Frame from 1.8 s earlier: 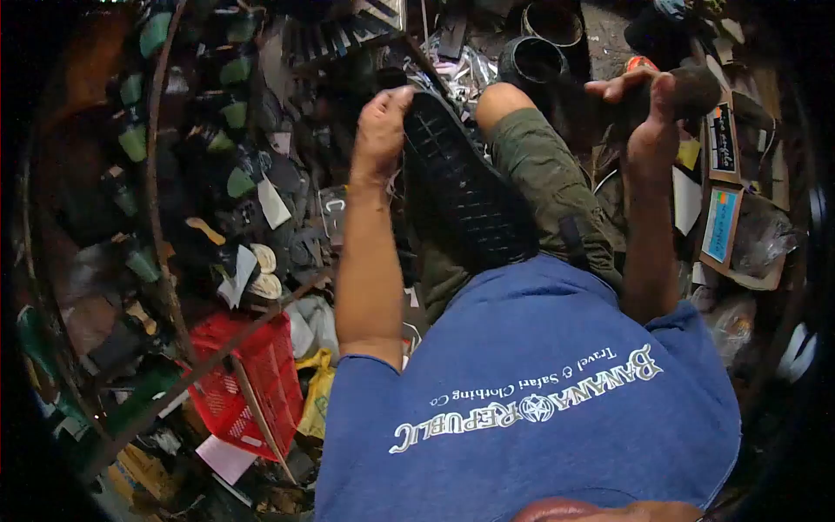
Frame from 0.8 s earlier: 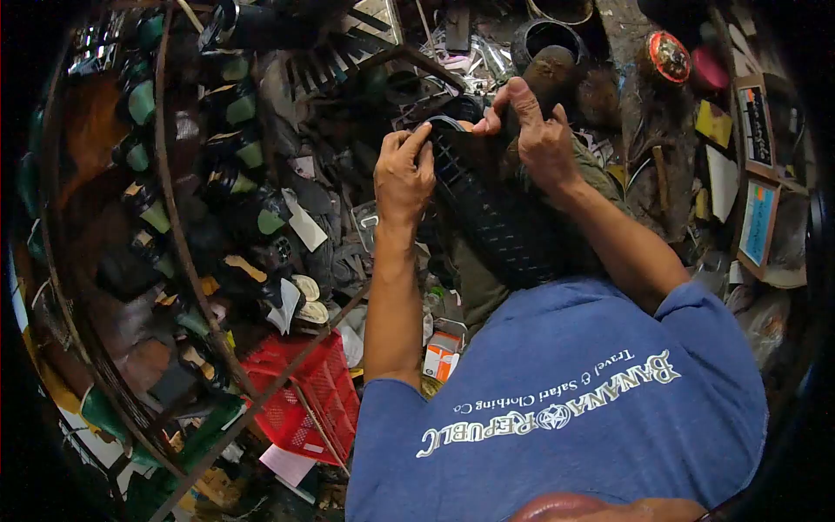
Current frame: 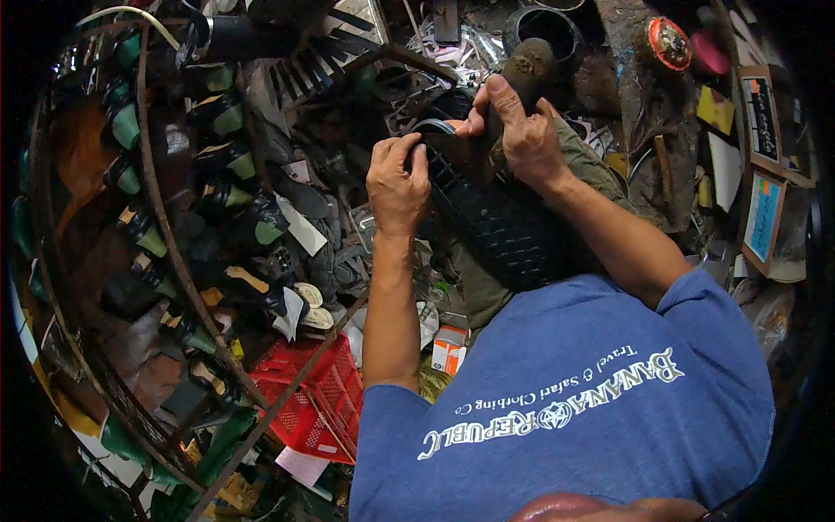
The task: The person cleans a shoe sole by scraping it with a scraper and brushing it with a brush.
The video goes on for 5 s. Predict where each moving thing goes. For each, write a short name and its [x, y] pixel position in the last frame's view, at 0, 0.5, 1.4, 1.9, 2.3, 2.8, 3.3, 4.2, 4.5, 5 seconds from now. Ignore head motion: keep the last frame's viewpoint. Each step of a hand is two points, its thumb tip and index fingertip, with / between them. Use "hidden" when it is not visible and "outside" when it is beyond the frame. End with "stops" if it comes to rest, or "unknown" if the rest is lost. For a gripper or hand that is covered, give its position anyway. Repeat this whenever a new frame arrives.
wide-bladed scraper with thick dark handle: [506, 104] [508, 115] [486, 122] [505, 128] [496, 122] [473, 119] [493, 124] [499, 129] [494, 126] [496, 120]
right hand: [483, 118]/[483, 69] [484, 118]/[487, 74] [453, 138]/[452, 98] [480, 116]/[461, 113] [475, 103]/[464, 131] [440, 128]/[435, 105] [472, 108]/[464, 131] [482, 112]/[473, 139] [474, 111]/[465, 134] [473, 113]/[460, 111]

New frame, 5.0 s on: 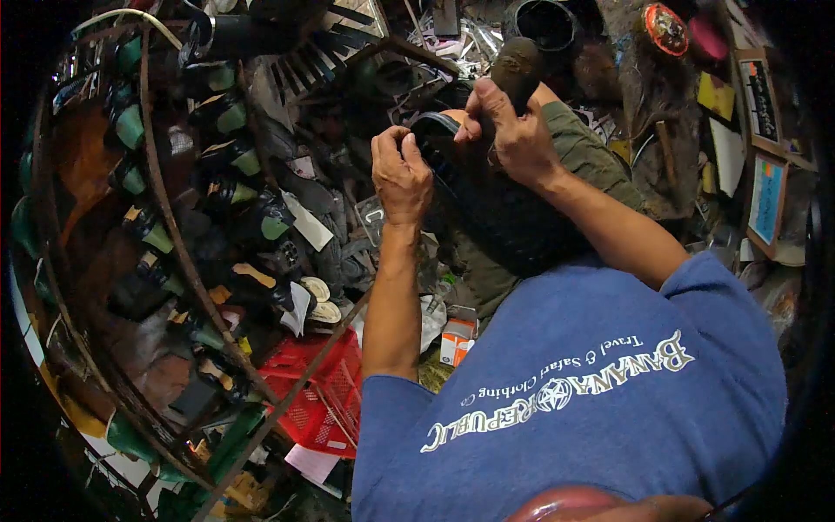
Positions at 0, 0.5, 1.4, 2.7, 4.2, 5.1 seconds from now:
black rubber shoe sole: [488, 201] [477, 195] [348, 219] hidden hidden hidden
black rubber shoe sole: hidden hidden hidden [454, 220] [391, 253] [442, 207]
wide-bladed scraper with thick dark handle: [497, 104] [621, 108] [617, 84] [678, 80] hidden hidden
left hand: [410, 135]/[407, 131] [326, 204]/[329, 201] [343, 205]/[324, 190] [466, 219]/[455, 205] [361, 251]/[372, 246] [417, 185]/[425, 192]
right hand: [475, 98]/[461, 97] [582, 100]/[586, 88] [589, 78]/[601, 79] [655, 70]/[657, 74] unknown

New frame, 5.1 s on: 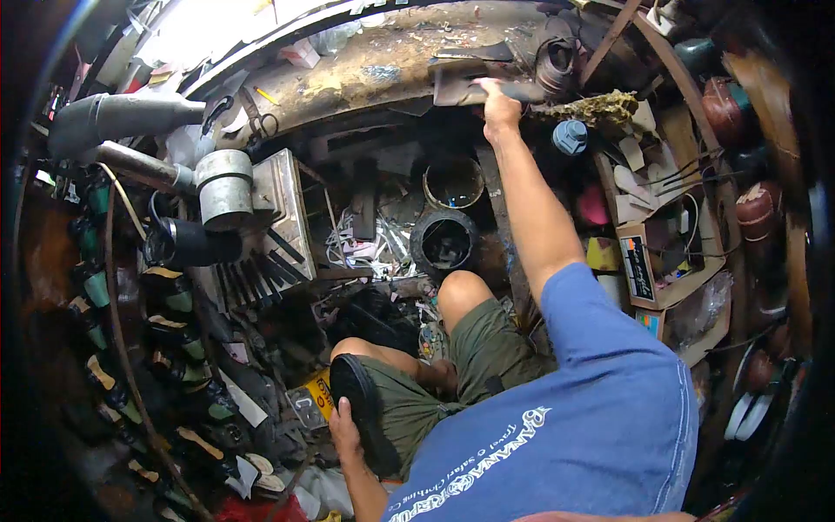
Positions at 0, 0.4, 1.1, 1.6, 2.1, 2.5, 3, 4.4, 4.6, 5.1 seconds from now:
black rubber shoe sole: [364, 412] [366, 415] [364, 410] [377, 419] [408, 404] [405, 400] [405, 401] [406, 408] [406, 406] [401, 415]
wide-bladed scraper with thick dark handle: [488, 90] [465, 105] [493, 188] [474, 352] [481, 364] [486, 358] [422, 330] [414, 361] [415, 364] [424, 362]
left hand: [342, 398]/[349, 399] [343, 400]/[349, 400] [339, 404]/[337, 394] [348, 412]/[346, 402] [388, 400]/[376, 395] [349, 352]/[342, 347] [346, 346]/[352, 350] [353, 356]/[350, 353] [352, 356]/[349, 352] [357, 373]/[358, 362]
right hand: [483, 79]/[483, 80] [461, 100]/[453, 93] [468, 199]/[470, 186] [473, 358]/[471, 343] [460, 370]/[463, 353] [487, 345]/[459, 348] [403, 331]/[394, 310] [411, 332]/[402, 362] [411, 339]/[401, 363] [403, 361]/[397, 342]

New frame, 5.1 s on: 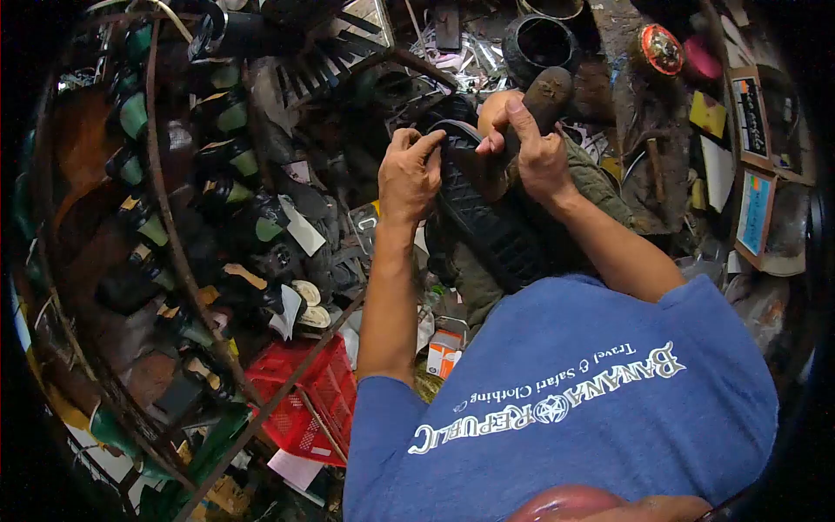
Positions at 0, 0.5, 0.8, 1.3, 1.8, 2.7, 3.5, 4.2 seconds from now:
wide-bladed scraper with thick dark handle: [524, 133] [527, 124] [525, 122] [514, 106] [514, 118] stops
right hand: [498, 130]/[493, 101] [503, 119]/[498, 94] [496, 121]/[488, 96] [505, 79]/[489, 110] [496, 100]/[484, 104] [493, 107]/[482, 91] [489, 107]/[479, 110] [481, 117]/[476, 96]

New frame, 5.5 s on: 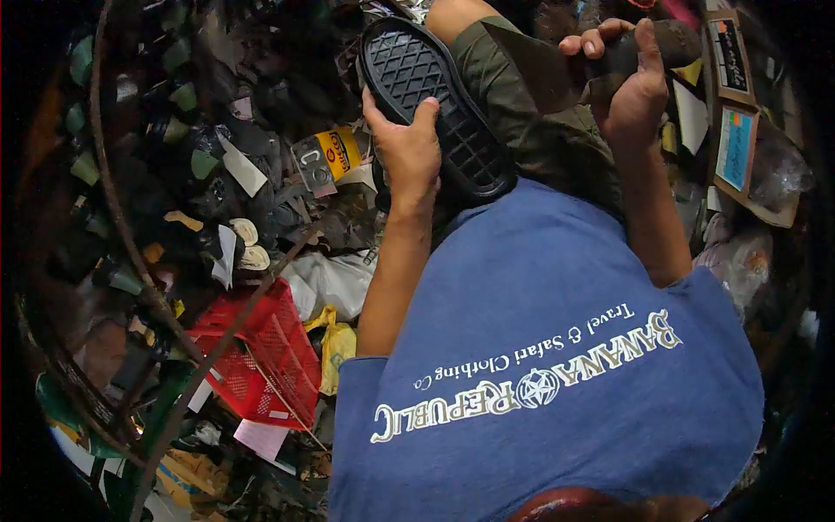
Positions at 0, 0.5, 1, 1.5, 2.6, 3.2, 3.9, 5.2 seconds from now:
black rubber shoe sole: [434, 112] [487, 95] [474, 112] [441, 118] [432, 120] [436, 120] [437, 124] [433, 116]
wide-bladed scraper with thick dark handle: [603, 63] [641, 0] [563, 38] [603, 17] [463, 13] [461, 27] [468, 43] [460, 9]
left hand: [431, 99]/[378, 80] [380, 93]/[364, 77] [387, 126]/[378, 116] [368, 20]/[391, 24] [356, 27]/[384, 29] [359, 25]/[390, 28] [358, 29]/[390, 30] [363, 57]/[359, 45]
right hand: [649, 29]/[609, 34] outside [548, 37]/[559, 29] outside outside/[437, 6] outside/[441, 14] [470, 5]/[444, 32] outside/[431, 16]

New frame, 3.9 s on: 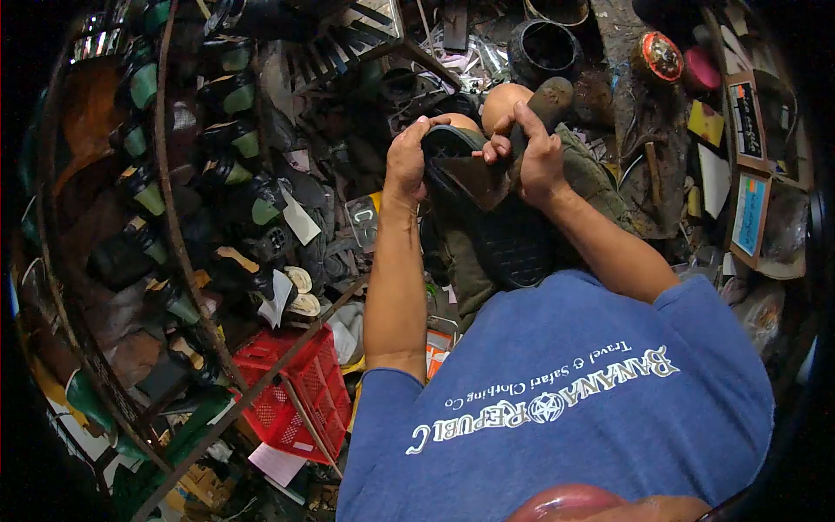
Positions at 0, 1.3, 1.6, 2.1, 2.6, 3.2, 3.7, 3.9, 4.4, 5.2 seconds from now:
wide-bladed scraper with thick dark handle: [519, 141] [515, 116] [515, 115] [509, 114] [509, 118] [512, 130] [512, 130] [513, 129] [507, 119] [497, 114]
left hand: [422, 115]/[450, 117] [427, 143]/[423, 131] [424, 146]/[426, 134] [425, 144]/[425, 133] [420, 149]/[412, 138] [426, 145]/[429, 130] [424, 136]/[422, 131] [425, 138]/[423, 129] [423, 139]/[420, 130] [421, 144]/[420, 136]
right hand: [522, 104]/[498, 128] [504, 93]/[491, 120] [505, 94]/[491, 119] [492, 101]/[481, 120] [493, 92]/[472, 123] [497, 114]/[486, 133] [495, 116]/[485, 132] [495, 118]/[483, 134] [486, 105]/[465, 102] [482, 97]/[470, 122]

